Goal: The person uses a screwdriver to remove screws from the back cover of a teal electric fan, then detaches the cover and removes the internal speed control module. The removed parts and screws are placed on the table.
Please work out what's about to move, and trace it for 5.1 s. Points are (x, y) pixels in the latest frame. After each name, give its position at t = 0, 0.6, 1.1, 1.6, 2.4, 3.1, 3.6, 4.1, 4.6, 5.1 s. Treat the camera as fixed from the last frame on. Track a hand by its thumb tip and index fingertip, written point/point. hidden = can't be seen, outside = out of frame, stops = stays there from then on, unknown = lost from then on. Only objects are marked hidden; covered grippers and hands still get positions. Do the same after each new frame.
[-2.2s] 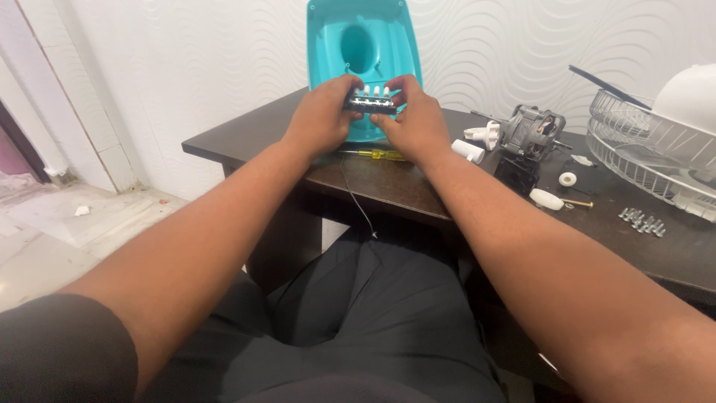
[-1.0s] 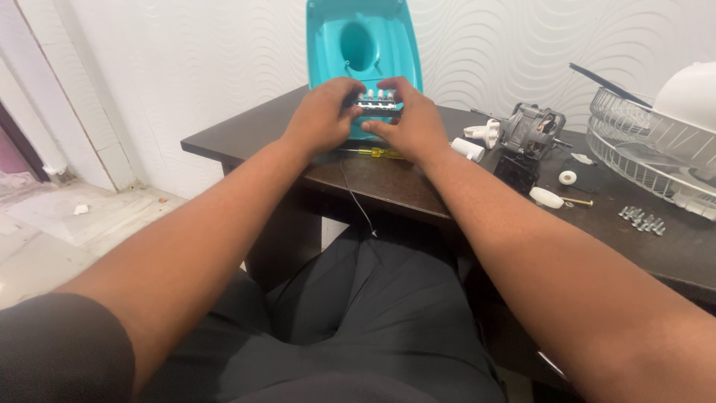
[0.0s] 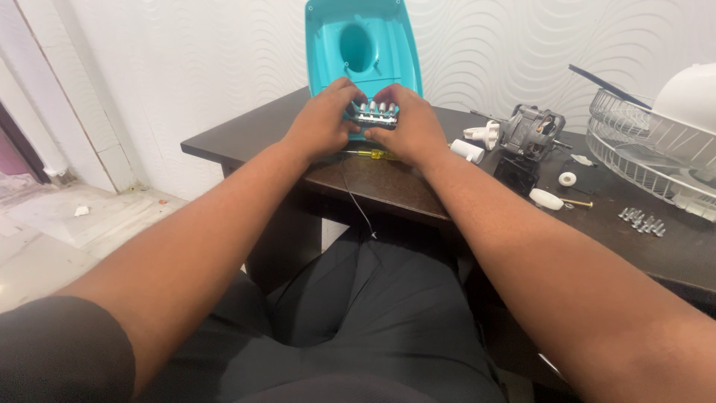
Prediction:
left hand: (354, 129)/(362, 104) (360, 131)/(369, 97) (360, 133)/(370, 105) (360, 133)/(370, 107) (360, 127)/(367, 99) (358, 122)/(364, 93) (357, 115)/(355, 76) (356, 111)/(357, 81) (366, 121)/(362, 90) (364, 119)/(360, 91)
right hand: (368, 136)/(382, 101) (370, 135)/(380, 106) (369, 136)/(382, 106) (368, 137)/(382, 108) (370, 133)/(387, 106) (367, 121)/(390, 97) (393, 85)/(385, 102) (377, 113)/(385, 88) (377, 123)/(390, 98) (376, 120)/(389, 93)

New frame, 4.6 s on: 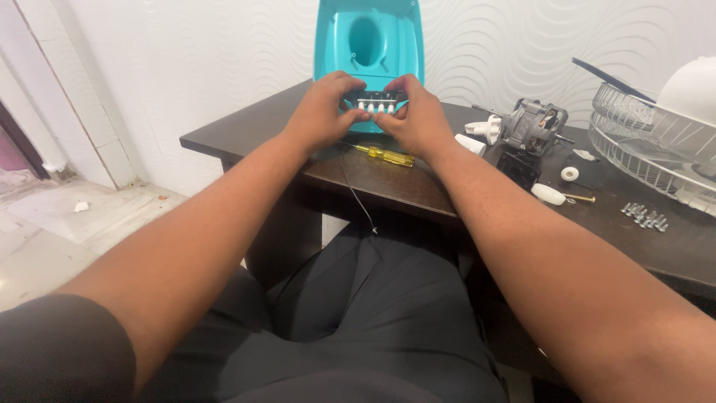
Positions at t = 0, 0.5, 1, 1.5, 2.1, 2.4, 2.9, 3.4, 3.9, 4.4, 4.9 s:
right hand: (379, 118)/(392, 93) (378, 115)/(392, 88) (375, 114)/(390, 85) (380, 116)/(385, 87) (377, 123)/(385, 88) (380, 118)/(380, 87) (377, 113)/(381, 87) (378, 121)/(379, 87) (381, 114)/(383, 86) (376, 116)/(381, 87) (385, 115)/(388, 84)

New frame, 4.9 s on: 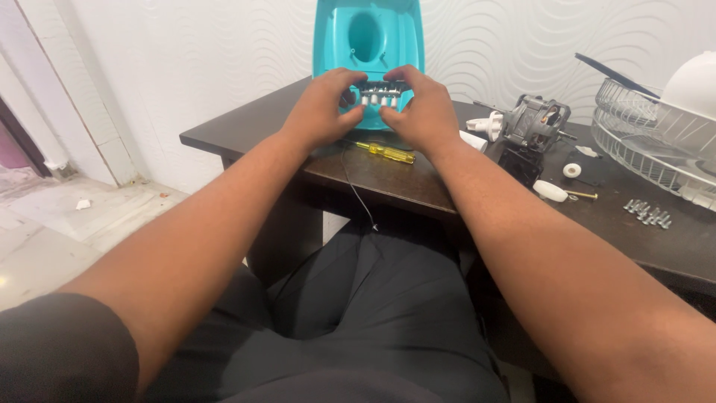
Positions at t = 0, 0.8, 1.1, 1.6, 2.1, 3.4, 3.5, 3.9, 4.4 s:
right hand: (385, 111)/(388, 79) (373, 107)/(391, 85) (377, 113)/(383, 84) (378, 113)/(383, 84) (382, 117)/(386, 79) (378, 118)/(383, 91) (379, 121)/(384, 92) (373, 120)/(386, 88) (370, 109)/(386, 95)

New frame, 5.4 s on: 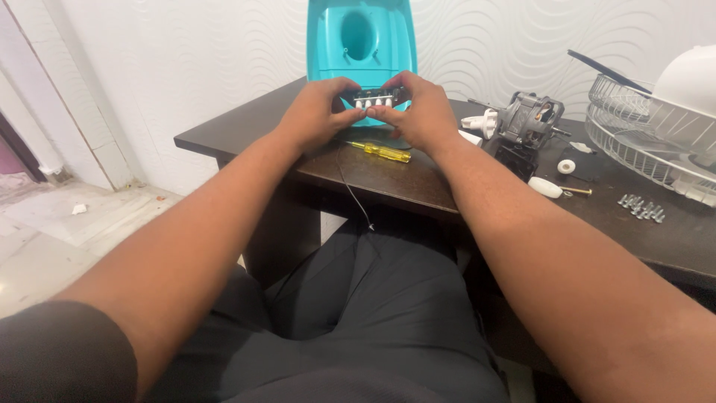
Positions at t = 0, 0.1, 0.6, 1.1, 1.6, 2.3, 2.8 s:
right hand: (370, 113)/(387, 93) (368, 114)/(389, 93) (368, 114)/(389, 94) (370, 112)/(385, 91) (376, 112)/(388, 86) (377, 104)/(392, 83) (380, 107)/(393, 79)

